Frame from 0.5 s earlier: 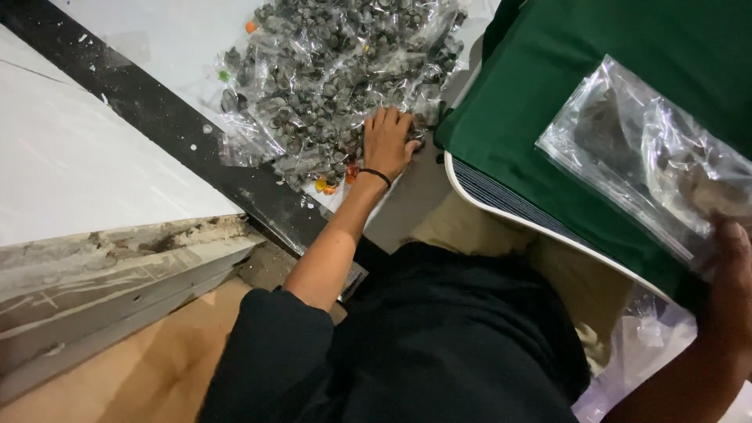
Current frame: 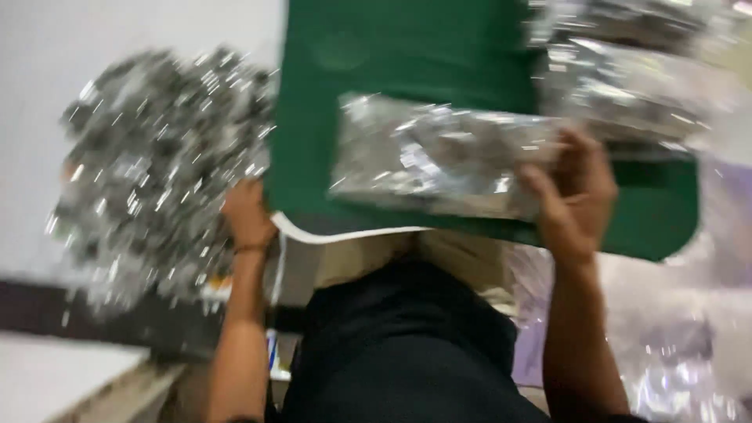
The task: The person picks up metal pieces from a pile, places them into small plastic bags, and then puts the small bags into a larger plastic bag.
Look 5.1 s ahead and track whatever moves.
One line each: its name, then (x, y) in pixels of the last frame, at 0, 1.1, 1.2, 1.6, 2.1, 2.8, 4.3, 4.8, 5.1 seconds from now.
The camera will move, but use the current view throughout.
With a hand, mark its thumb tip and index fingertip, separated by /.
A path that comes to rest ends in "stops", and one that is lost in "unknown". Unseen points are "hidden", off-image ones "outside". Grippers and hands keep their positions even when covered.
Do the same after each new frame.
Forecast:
large clear plastic bag with contents: (449, 159) (593, 63) (586, 72) (586, 72) hidden hidden hidden hidden hidden
small clear bag of metal pieces: hidden hidden hidden hidden hidden hidden (258, 216) (246, 210) (238, 215)
left hand: (276, 197)/(268, 179) (297, 213)/(287, 183) (299, 213)/(290, 183) (292, 213)/(274, 183) (268, 203)/(268, 195) (289, 223)/(275, 191) (267, 210)/(262, 210) (241, 207)/(242, 205) (233, 211)/(232, 207)
right hand: (528, 173)/(558, 131) outside unknown

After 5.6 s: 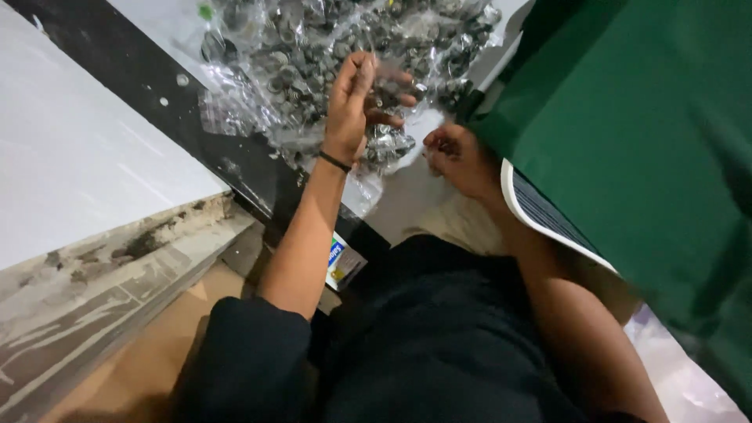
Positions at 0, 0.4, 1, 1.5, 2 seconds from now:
small clear bag of metal pieces: (385, 89) (386, 95) (383, 102) (383, 96) (395, 113)
small dark metal pieces: (442, 146) (444, 150) (448, 158) (452, 165) hidden
left hand: (365, 65)/(380, 59) (398, 101)/(393, 68) (403, 106)/(399, 87) (405, 109)/(400, 80) (418, 130)/(415, 94)
right hand: (433, 158)/(431, 144) (429, 160)/(440, 172) (435, 181)/(447, 178) (450, 149)/(447, 167) (432, 131)/(440, 133)

